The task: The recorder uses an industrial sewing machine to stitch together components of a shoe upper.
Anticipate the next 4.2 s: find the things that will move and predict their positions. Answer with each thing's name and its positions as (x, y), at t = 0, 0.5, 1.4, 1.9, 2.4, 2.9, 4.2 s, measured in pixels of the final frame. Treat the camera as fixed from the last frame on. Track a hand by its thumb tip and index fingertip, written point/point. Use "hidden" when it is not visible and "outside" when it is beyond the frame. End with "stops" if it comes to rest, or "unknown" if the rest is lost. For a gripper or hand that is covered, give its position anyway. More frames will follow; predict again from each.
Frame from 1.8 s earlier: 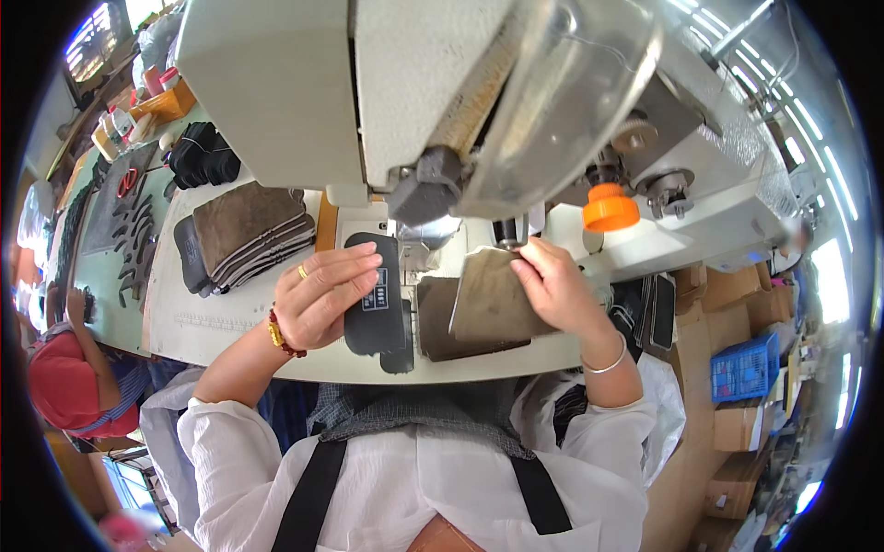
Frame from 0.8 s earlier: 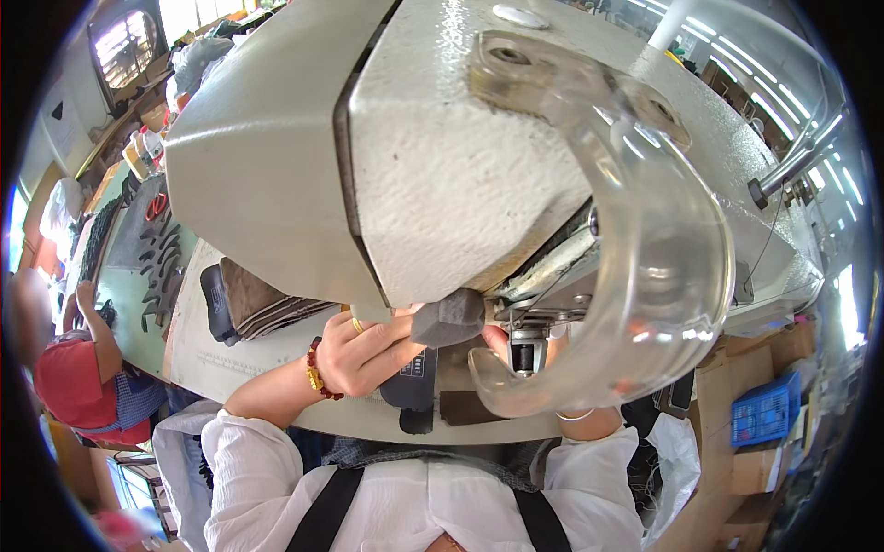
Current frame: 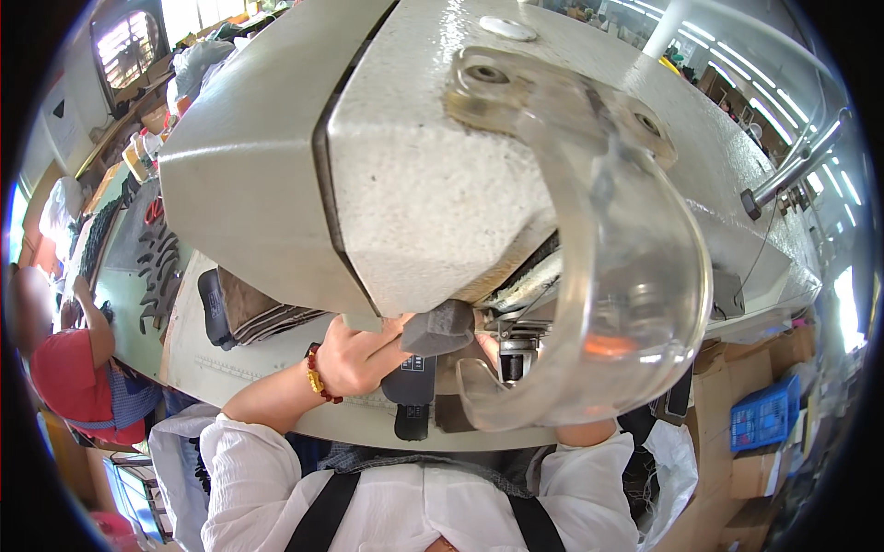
black label patch pieces: (409, 370) (408, 366) (387, 332) (404, 368) (411, 376) (410, 367) (417, 360)
left hand: (390, 347)/(397, 336) (396, 338)/(404, 330) (393, 337)/(411, 313) (396, 360)/(414, 343) (397, 358)/(416, 348) (387, 351)/(409, 327) (415, 347)/(416, 344)
right hand: (530, 317)/(493, 326) (533, 320)/(496, 325) (462, 389)/(450, 376) (468, 386)/(457, 385) (460, 392)/(449, 385) (478, 363)/(452, 352) (463, 351)/(446, 345)

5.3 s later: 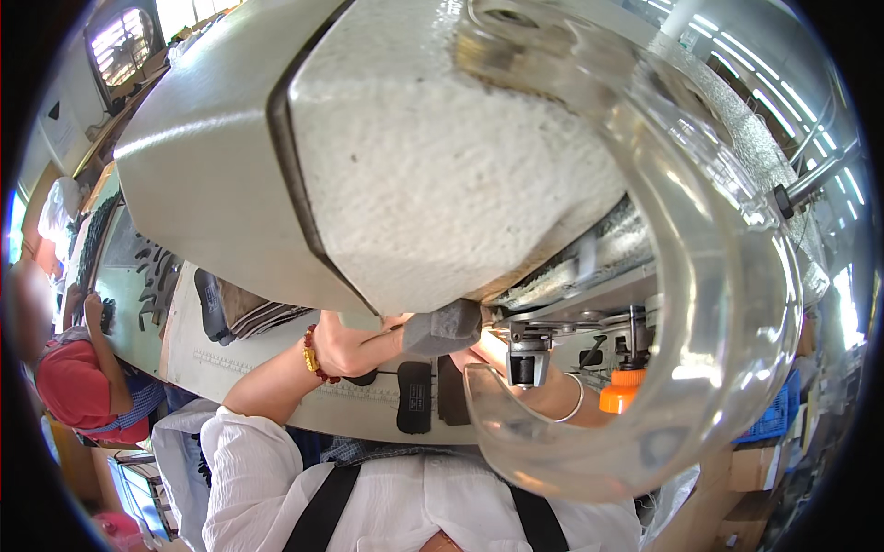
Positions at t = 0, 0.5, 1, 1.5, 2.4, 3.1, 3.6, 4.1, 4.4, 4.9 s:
black label patch pieces: hidden (408, 336) (411, 334) (415, 325) (274, 275) (215, 292) (207, 300) stops
brown fabric tongue panels: hidden hidden hidden hidden (350, 237) (274, 265) (261, 275) stops
black label patch pieces: (414, 397) (414, 397) (414, 397) (414, 397) (414, 397) (414, 397) (414, 397) (414, 397) (416, 399) (458, 440)
left hand: (397, 330)/(407, 324) (395, 320)/(394, 294) (393, 319)/(388, 296) (400, 294)/(396, 271) (272, 251)/(281, 244) (201, 321)/(228, 301) (211, 358)/(234, 329) (405, 380)/(409, 360) (413, 384)/(415, 357) (458, 416)/(451, 415)
right hand: (468, 348)/(444, 338) (472, 346)/(454, 331) (482, 339)/(471, 322) (504, 323)/(503, 302) (492, 396)/(488, 352) (491, 395)/(494, 339) (492, 367)/(491, 343) (499, 350)/(497, 345) (490, 347)/(485, 336) (480, 414)/(482, 412)

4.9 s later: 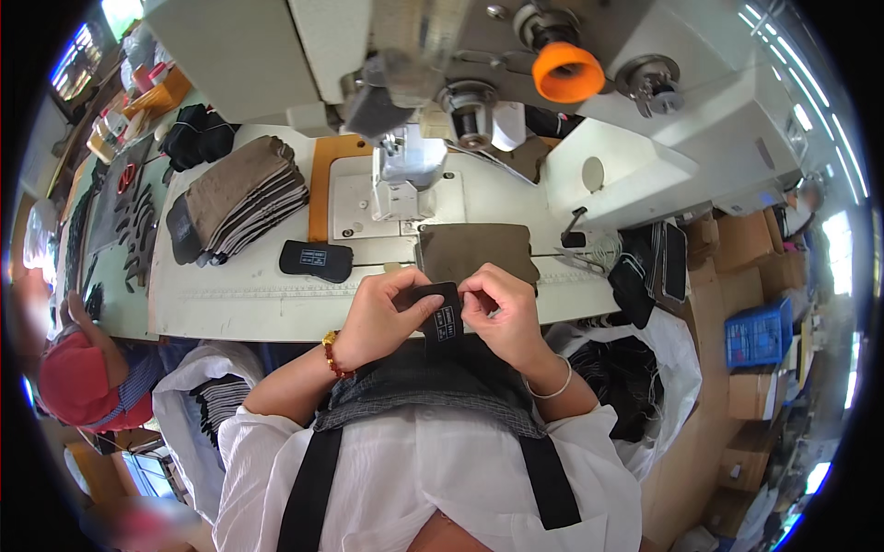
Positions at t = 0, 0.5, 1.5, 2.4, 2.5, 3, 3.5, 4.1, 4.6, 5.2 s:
black label patch pieces: (441, 320) (480, 337) (477, 300) (486, 310) (486, 311) (474, 328) (474, 344) (470, 341) (466, 339) (465, 334)
left hand: (440, 299)/(432, 301) (479, 318)/(467, 317) (465, 271)/(459, 276) (474, 282)/(467, 285) (473, 284)/(465, 287) (470, 300)/(462, 304) (473, 317)/(469, 319) (472, 316)/(465, 317) (467, 312)/(458, 314) (461, 308)/(455, 308)
right hand: (462, 297)/(464, 293) (501, 305)/(505, 299) (538, 367)/(545, 369) (518, 343)/(529, 327) (501, 335)/(515, 316) (499, 308)/(514, 310) (498, 300)/(494, 304) (491, 319)/(496, 312) (497, 309)/(500, 304) (490, 311)/(495, 309)

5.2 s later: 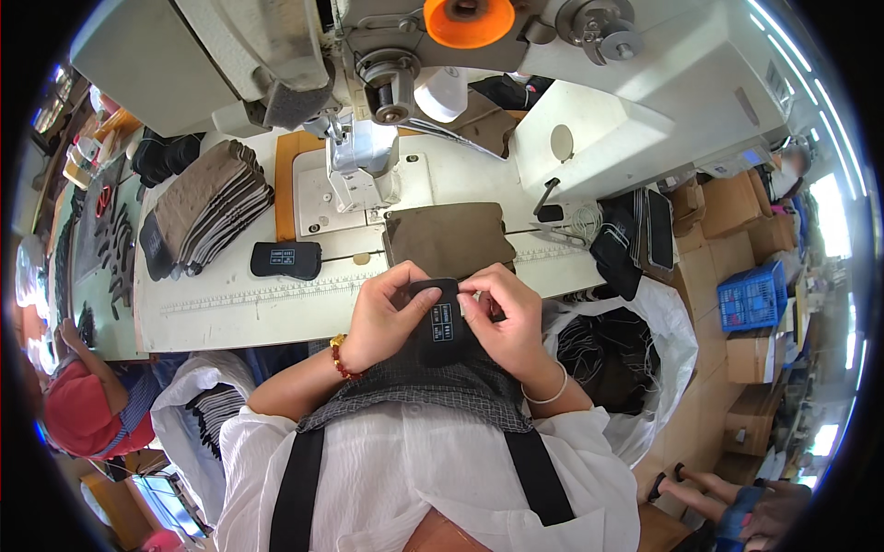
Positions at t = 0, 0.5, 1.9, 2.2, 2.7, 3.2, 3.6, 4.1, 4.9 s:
black label patch pieces: (439, 322) (437, 318) (435, 284) (381, 313) (322, 274) (308, 248) (311, 222) (339, 221) (349, 233)
brown fabric tongue panels: (447, 240) (447, 240) (447, 240) (447, 240) (447, 240) (447, 240) (434, 239) (391, 212) (386, 222)
left hand: (435, 294)/(429, 295) (420, 315)/(434, 303) (426, 285)/(450, 274) (359, 297)/(386, 279) (321, 267)/(315, 246) (313, 242)/(303, 218) (325, 225)/(309, 192) (326, 211)/(329, 190) (340, 205)/(341, 195)
right hand: (464, 295)/(468, 292) (477, 296)/(477, 295) (452, 288)/(445, 293) (475, 337)/(487, 333) (502, 337)/(513, 336) (450, 287)/(416, 232) (440, 255)/(412, 223) (409, 221)/(363, 170) (425, 209)/(377, 170)

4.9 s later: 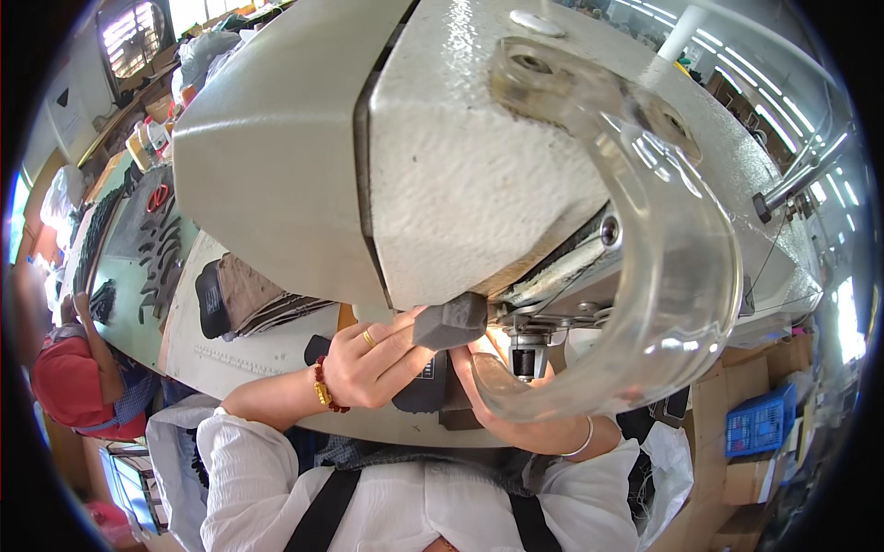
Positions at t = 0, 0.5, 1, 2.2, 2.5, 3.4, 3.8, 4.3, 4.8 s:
black label patch pieces: (421, 375) (419, 372) (417, 370) (394, 340) (405, 360) (418, 371) (414, 359) (409, 337) (425, 350)
brown fabric tongue panels: (457, 375) (454, 375) (453, 376) (453, 368) (449, 365) (462, 356) (464, 352) hidden hidden
left hand: (418, 346)/(421, 340) (406, 345)/(408, 342) (406, 346)/(409, 332) (406, 332)/(422, 311) (407, 345)/(423, 330) (405, 348)/(412, 344) (402, 340)/(416, 322) (397, 323)/(424, 310) (412, 338)/(423, 334)
right hand: (490, 366)/(460, 329) (504, 339)/(464, 322) (512, 338)/(468, 322) (486, 360)/(460, 340) (477, 381)/(466, 374) (469, 387)/(453, 384) (485, 352)/(458, 346) (468, 358)/(449, 349) (460, 356)/(456, 352)

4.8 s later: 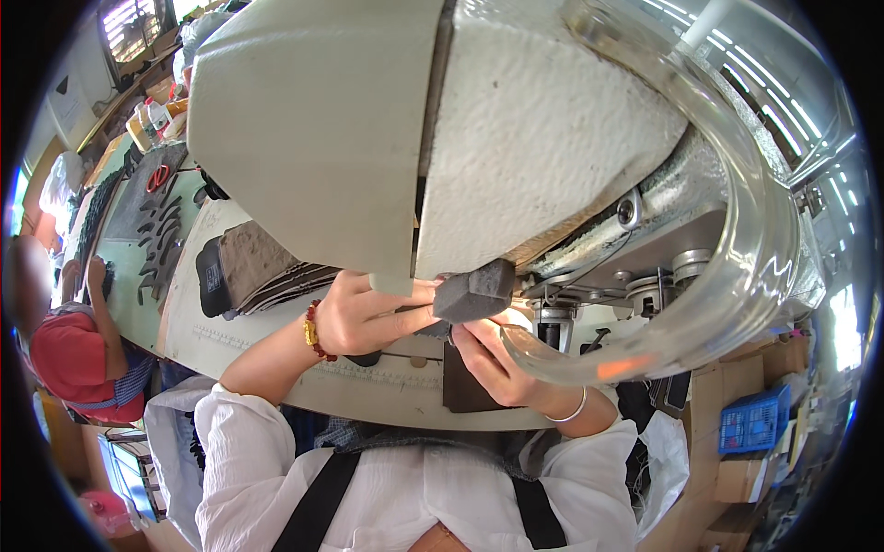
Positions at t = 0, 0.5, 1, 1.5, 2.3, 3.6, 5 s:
black label patch pieces: (434, 328) hidden hidden hidden (408, 318) (246, 316) (224, 257)
brown fabric tongue panels: hidden hidden hidden hidden hidden (222, 215) (290, 233)
left hand: (420, 316)/(432, 312) (420, 320)/(430, 317) (405, 315)/(424, 309) (399, 303)/(409, 302) (412, 293)/(414, 274) (269, 251)/(271, 257) (267, 201)/(256, 217)
right hand: (469, 336)/(465, 332) (469, 337)/(461, 332) (490, 309)/(465, 306) (483, 327)/(467, 318) (506, 320)/(475, 303) unknown

